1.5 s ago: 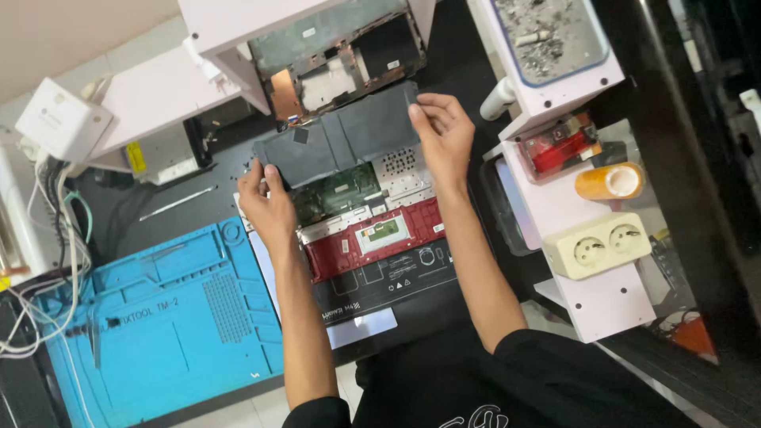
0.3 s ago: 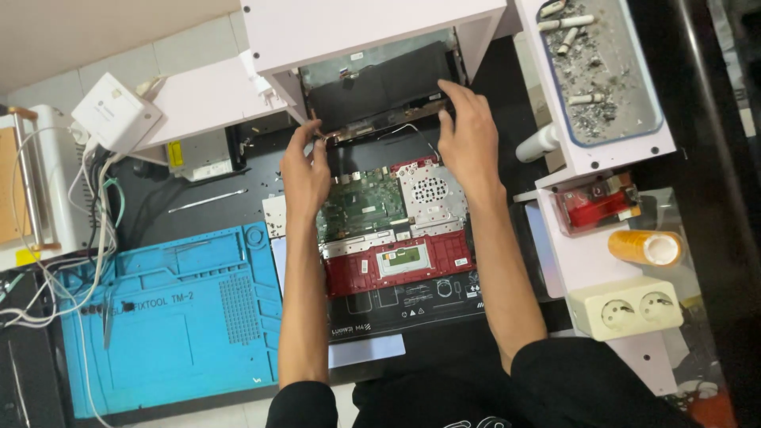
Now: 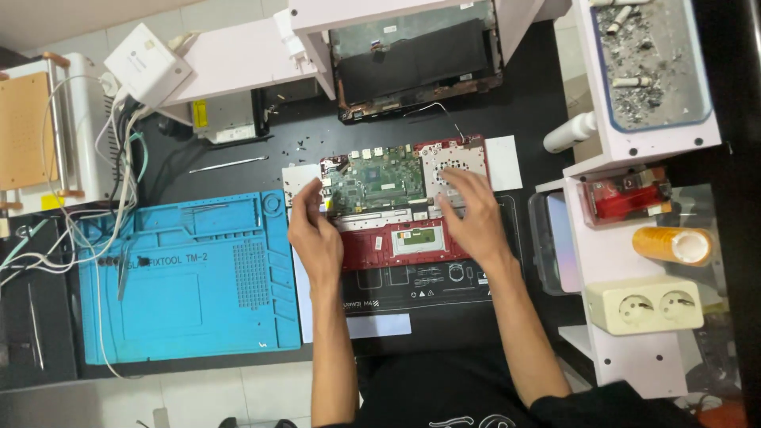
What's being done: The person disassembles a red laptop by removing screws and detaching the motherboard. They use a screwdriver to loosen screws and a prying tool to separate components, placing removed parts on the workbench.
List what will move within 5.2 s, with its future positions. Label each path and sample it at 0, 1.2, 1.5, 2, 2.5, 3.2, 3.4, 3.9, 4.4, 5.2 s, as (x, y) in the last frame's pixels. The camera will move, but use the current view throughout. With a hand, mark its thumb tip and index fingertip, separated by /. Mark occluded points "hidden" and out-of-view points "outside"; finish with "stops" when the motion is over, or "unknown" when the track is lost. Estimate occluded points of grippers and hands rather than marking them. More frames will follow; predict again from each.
small black wired speaker: hidden (331, 242) (331, 242) (330, 231) (328, 222) stops
left hand: (312, 201)/(315, 182) (398, 224)/(393, 202) (400, 228)/(398, 206) (350, 229)/(344, 215) (333, 213)/(323, 195) (319, 214)/(317, 191) (319, 221)/(310, 201) (324, 237)/(314, 217) (339, 240)/(317, 223) (337, 235)/(311, 216)
right hand: (440, 198)/(441, 174) (428, 225)/(431, 213) (428, 226)/(430, 204) (421, 222)/(431, 191) (352, 236)/(347, 203) (351, 241)/(341, 218) stops

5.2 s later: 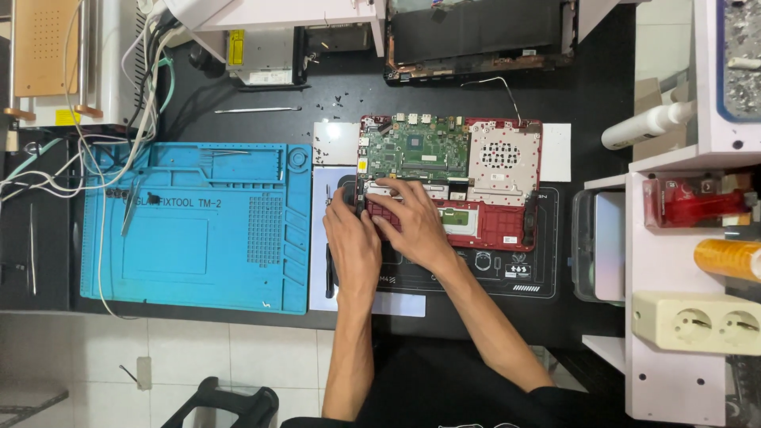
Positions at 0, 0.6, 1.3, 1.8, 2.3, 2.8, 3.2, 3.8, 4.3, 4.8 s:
left hand: (364, 214)/(340, 188) (366, 214)/(344, 192) (363, 215)/(341, 195) (362, 217)/(340, 195) (360, 210)/(341, 190) (361, 211)/(343, 190) (358, 202)/(340, 178) (362, 194)/(342, 173) (360, 201)/(355, 196) (355, 210)/(354, 203)
right hand: (377, 221)/(370, 195) (377, 221)/(371, 196) (375, 222)/(366, 201) (376, 222)/(369, 199) (375, 220)/(371, 198) (372, 219)/(373, 177) (375, 219)/(372, 179) (378, 223)/(370, 183) (376, 221)/(371, 186) (375, 220)/(379, 197)

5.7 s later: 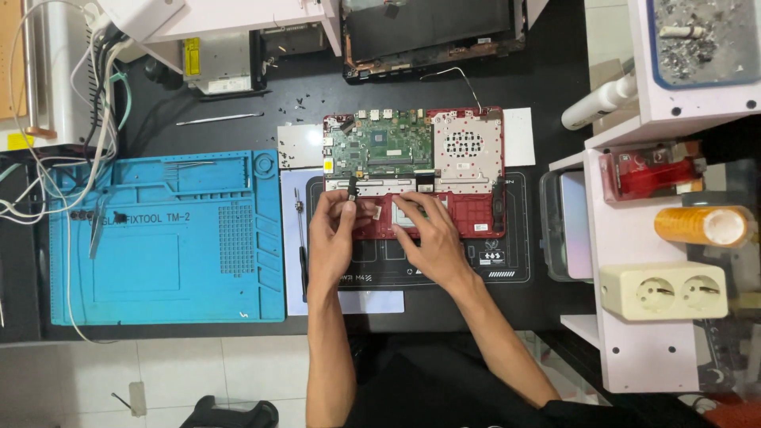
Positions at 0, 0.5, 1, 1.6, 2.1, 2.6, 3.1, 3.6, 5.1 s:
small black wired speaker: (352, 190) (352, 166) (379, 190) (393, 217) (411, 196) (430, 214) (445, 204) (456, 200) (399, 160)
small black wired speaker: (498, 206) (498, 206) (498, 206) (498, 206) (498, 206) (498, 206) (501, 207) (507, 203) (453, 160)
left hand: (351, 202)/(353, 195) (351, 179)/(351, 170) (371, 201)/(375, 194) (389, 226)/(388, 210) (420, 200)/(410, 194) (443, 212)/(445, 215) (459, 206)/(457, 215) (474, 196)/(476, 204) (417, 157)/(413, 137)
right hand: (396, 228)/(396, 198) (395, 229)/(394, 193) (398, 232)/(398, 199) (438, 223)/(439, 201) (446, 219)/(447, 193) (467, 225)/(473, 198) (487, 219)/(507, 191) (502, 215)/(528, 187) (450, 174)/(435, 146)

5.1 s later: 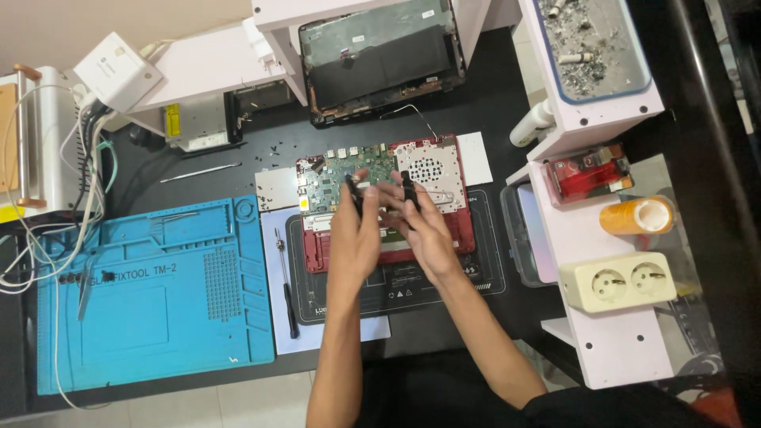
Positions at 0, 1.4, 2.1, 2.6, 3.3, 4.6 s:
black-handled screwdriver: (287, 291) hidden (286, 282) (277, 245) (331, 227) (270, 203)
small black wired speaker: (354, 194) hidden (325, 84) stops
small black wired speaker: (409, 190) hidden (335, 79) stops
left hand: (370, 189)/(368, 173) (335, 75)/(329, 67) (291, 295)/(280, 297) (259, 253)/(257, 254) (303, 239)/(314, 226) (266, 211)/(260, 215)
right hand: (405, 202)/(391, 179) (425, 172)/(415, 157) (416, 182)/(411, 174) (381, 235)/(377, 218) (375, 232)/(372, 222) (417, 188)/(416, 167)

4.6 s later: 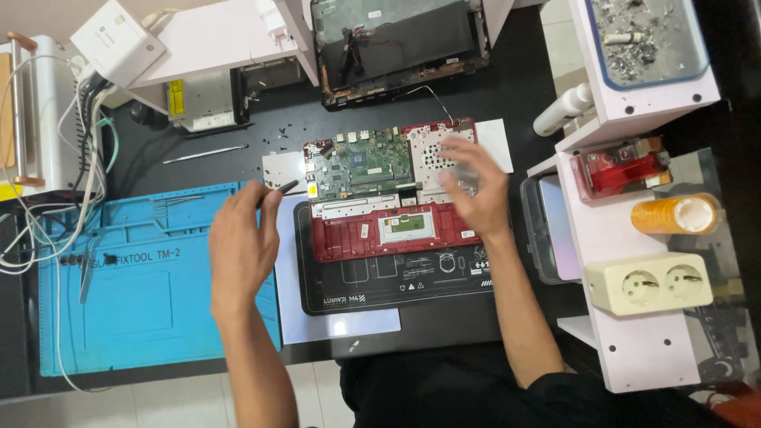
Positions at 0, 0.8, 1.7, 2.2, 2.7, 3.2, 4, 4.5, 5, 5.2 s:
black-handled screwdriver: (287, 187) (280, 173) (338, 195) (383, 204) hidden hidden hidden hidden hidden hidden
left hand: (283, 195)/(276, 199) (285, 194)/(308, 186) (311, 203)/(323, 197) (354, 213)/(359, 201) (385, 193)/(386, 178) (382, 206)/(388, 186) (375, 185)/(370, 180) (360, 188)/(358, 178) (368, 191)/(364, 183) (366, 188)/(361, 184)
right hand: (441, 177)/(441, 155) (529, 139)/(496, 111) (393, 254)/(387, 201) (390, 253)/(386, 202) stops

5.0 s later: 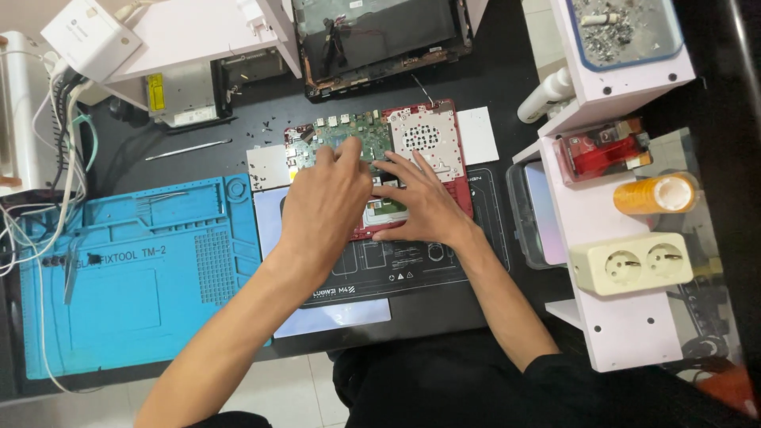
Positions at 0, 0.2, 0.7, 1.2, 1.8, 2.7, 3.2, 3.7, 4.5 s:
black-handled screwdriver: hidden hidden hidden (347, 191) (328, 192) (336, 193) (340, 189) (344, 187) (387, 175)
left hand: (350, 183)/(347, 175) (348, 180)/(343, 176) (344, 176)/(342, 170) (330, 192)/(331, 174) (319, 190)/(304, 187) (329, 193)/(313, 191) (333, 190)/(317, 189) (342, 187)/(327, 183) (356, 197)/(372, 175)
right hand: (378, 241)/(371, 193) (375, 240)/(370, 194) (377, 240)/(371, 195) (375, 234)/(373, 196) (382, 208)/(380, 189) (385, 208)/(386, 197) (387, 200)/(376, 189) (387, 217)/(385, 188) (394, 212)/(394, 189)

